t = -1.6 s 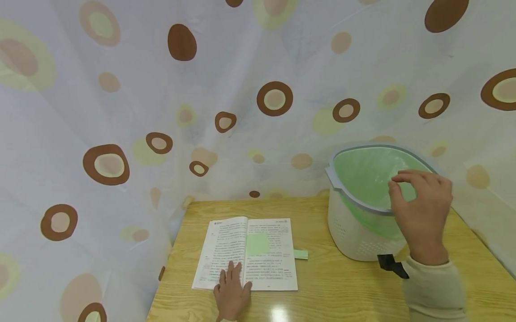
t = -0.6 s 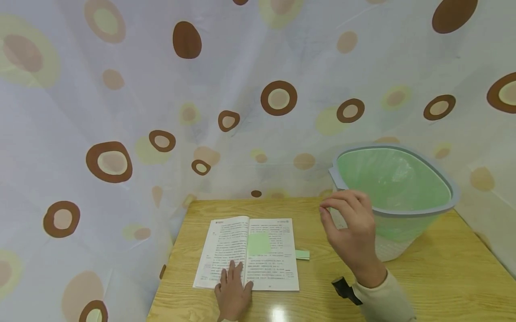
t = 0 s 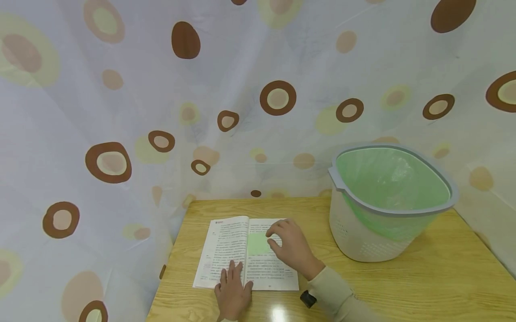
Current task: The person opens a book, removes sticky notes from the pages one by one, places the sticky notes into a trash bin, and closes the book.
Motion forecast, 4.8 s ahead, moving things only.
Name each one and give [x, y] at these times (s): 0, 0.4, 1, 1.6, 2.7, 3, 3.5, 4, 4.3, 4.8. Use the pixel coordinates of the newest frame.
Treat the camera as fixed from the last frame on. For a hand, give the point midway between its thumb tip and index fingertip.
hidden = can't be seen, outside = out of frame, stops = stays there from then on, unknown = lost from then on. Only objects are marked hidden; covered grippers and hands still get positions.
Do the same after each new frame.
square green sticky note: [258, 244] [258, 244] [256, 243] [256, 245] [263, 245] [261, 226] [316, 179] [409, 175] [400, 181] [395, 183]
right hand: [272, 235] [264, 247] [266, 243] [266, 239] [273, 239] [271, 223] [324, 183] [414, 178] [411, 183] [404, 185]

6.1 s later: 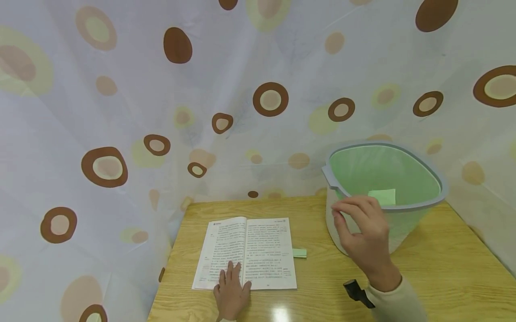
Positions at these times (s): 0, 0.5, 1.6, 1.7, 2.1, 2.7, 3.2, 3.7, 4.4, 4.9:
right hand: [336, 207] [299, 226] [294, 247] [294, 246] [291, 241] [273, 245] [257, 258] [258, 259] [255, 271] [278, 269]

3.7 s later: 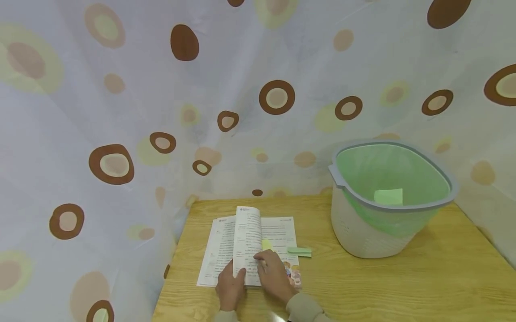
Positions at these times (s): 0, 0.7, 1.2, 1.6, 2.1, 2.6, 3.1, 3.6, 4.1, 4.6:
left hand: [247, 260] [253, 262] [257, 265] stops
right hand: [263, 258] [260, 269] [283, 268] [285, 270] [302, 239] [307, 236] [302, 243] [302, 247] [302, 248] [304, 244]

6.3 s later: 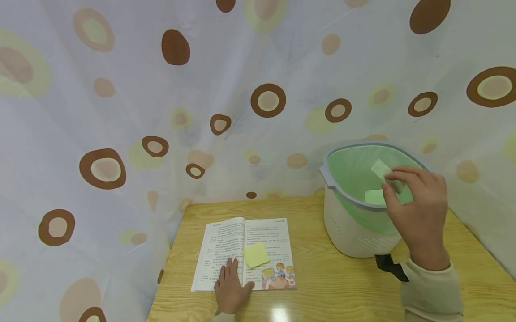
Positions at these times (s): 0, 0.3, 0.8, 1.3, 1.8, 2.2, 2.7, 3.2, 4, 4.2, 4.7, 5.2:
narrow green sticky note: [385, 174] [387, 174] [371, 192] hidden hidden hidden hidden hidden hidden hidden hidden hidden
right hand: [386, 178] [391, 179] [388, 181] [380, 183] [332, 197] [298, 215] [273, 231] [260, 247] [259, 248] [261, 248] [266, 244] [272, 238]

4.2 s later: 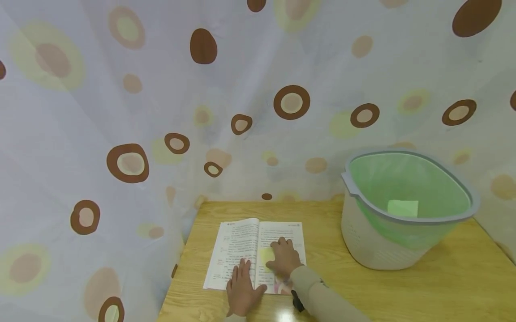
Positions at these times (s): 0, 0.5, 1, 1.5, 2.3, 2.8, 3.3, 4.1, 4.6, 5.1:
book with pink cover: [257, 256] [257, 256] [257, 256] [257, 256] [257, 256] [257, 256] [257, 257] [258, 256] [262, 254] [276, 253]
yellow sticky note: [266, 257] [272, 260] [279, 253] [291, 235] [435, 187] [426, 187] [425, 192] hidden hidden hidden
right hand: [274, 251] [280, 247] [287, 242] [302, 224] [459, 180] [448, 181] [445, 184] [325, 228] [277, 253] [299, 251]

